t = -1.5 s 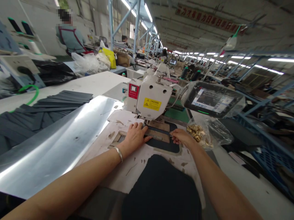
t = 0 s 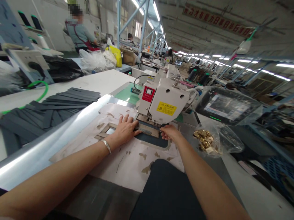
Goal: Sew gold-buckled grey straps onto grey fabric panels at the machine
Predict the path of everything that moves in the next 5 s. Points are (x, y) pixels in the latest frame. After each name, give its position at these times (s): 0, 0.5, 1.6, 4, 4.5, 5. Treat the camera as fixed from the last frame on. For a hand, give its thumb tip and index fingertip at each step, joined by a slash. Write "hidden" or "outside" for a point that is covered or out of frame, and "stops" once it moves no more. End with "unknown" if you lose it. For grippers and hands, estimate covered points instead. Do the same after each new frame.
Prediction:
grey fabric panel: (153, 133) (163, 136) (170, 139) hidden hidden hidden
grey fabric panel: (168, 193) (168, 193) (168, 193) (172, 140) stops
grey strap with gold buckle: (153, 127) (165, 132) (173, 135) hidden hidden hidden
left hand: (141, 131)/(138, 124) (150, 135)/(149, 129) (171, 173)/(172, 168) (169, 166)/(162, 154) (168, 164)/(169, 153) (169, 163)/(169, 153)
right hand: (160, 130)/(161, 131) (173, 134)/(174, 135) (180, 138)/(183, 140) (180, 136)/(179, 132) (187, 162)/(182, 149) (186, 163)/(181, 153)

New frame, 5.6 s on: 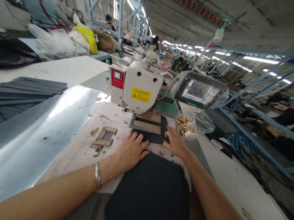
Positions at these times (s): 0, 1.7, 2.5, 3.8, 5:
grey strap with gold buckle: hidden (7, 95) (158, 133) (155, 126) (156, 125)
left hand: (149, 151)/(149, 143) (6, 100)/(17, 104) (154, 133)/(153, 134) (154, 133)/(152, 122) (154, 133)/(153, 122)

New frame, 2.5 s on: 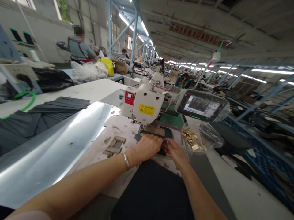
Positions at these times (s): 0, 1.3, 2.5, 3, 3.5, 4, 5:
grey strap with gold buckle: (163, 144) (159, 136) (159, 136) (159, 137) (160, 137) (161, 138) (155, 136)
left hand: (159, 144)/(158, 144) (160, 144)/(158, 133) (159, 145)/(159, 134) (159, 145)/(159, 134) (159, 144)/(159, 134) (160, 146)/(159, 138) (144, 140)/(140, 133)
right hand: (166, 144)/(163, 142) (162, 135)/(165, 139) (164, 136)/(168, 136) (164, 137)/(169, 137) (164, 138)/(168, 138) (163, 137)/(167, 140) (163, 138)/(164, 139)

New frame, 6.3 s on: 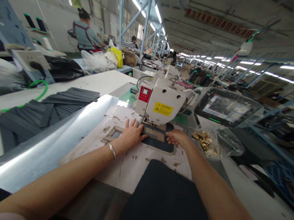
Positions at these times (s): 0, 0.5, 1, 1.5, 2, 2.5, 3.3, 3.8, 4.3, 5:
grey fabric panel: (158, 136) (168, 140) (169, 142) (186, 144) (207, 167) outside stops
grey fabric panel: (163, 193) (163, 193) (163, 193) (163, 193) (163, 193) (163, 193) (153, 205) (163, 162) (168, 142) (167, 143)
stack of grey fabric panels: (163, 194) (163, 194) (163, 194) (163, 194) (163, 194) (163, 194) outside (140, 212) (141, 206) (141, 206)
grey strap with gold buckle: (159, 131) (170, 136) (170, 137) (188, 139) (210, 158) outside stops
left hand: (146, 135)/(142, 128) (154, 141)/(153, 132) (157, 155)/(153, 153) (162, 172)/(157, 165) (163, 174)/(161, 160) (165, 175)/(167, 163) (159, 154)/(155, 153) (164, 173)/(166, 162) (162, 167)/(159, 153) (163, 168)/(161, 157)
right hand: (166, 133)/(168, 135) (177, 137)/(179, 139) (177, 139)/(179, 140) (196, 140)/(199, 141) (229, 167)/(236, 169) outside/(242, 209) unknown

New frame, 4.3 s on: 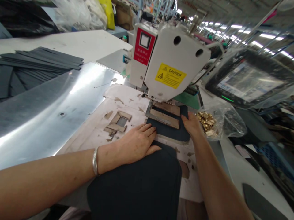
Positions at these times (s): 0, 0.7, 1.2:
left hand: (160, 148)/(158, 133) (162, 149)/(160, 137) (163, 148)/(163, 134)
right hand: (181, 115)/(180, 115) (181, 147)/(180, 133) (178, 148)/(175, 136)

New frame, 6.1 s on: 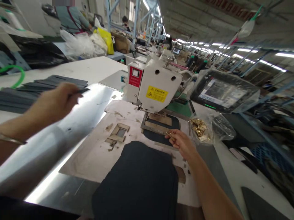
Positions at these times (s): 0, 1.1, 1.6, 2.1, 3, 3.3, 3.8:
grey strap with gold buckle: (79, 92) (171, 134) (169, 127) stops
left hand: (95, 99)/(93, 97) (167, 133)/(168, 132) (167, 136)/(167, 123) stops
right hand: (170, 133)/(169, 133) (173, 135)/(169, 134) (171, 126)/(173, 130) (170, 124)/(172, 129) (172, 125)/(175, 126) (172, 125)/(177, 124) (171, 125)/(178, 125)

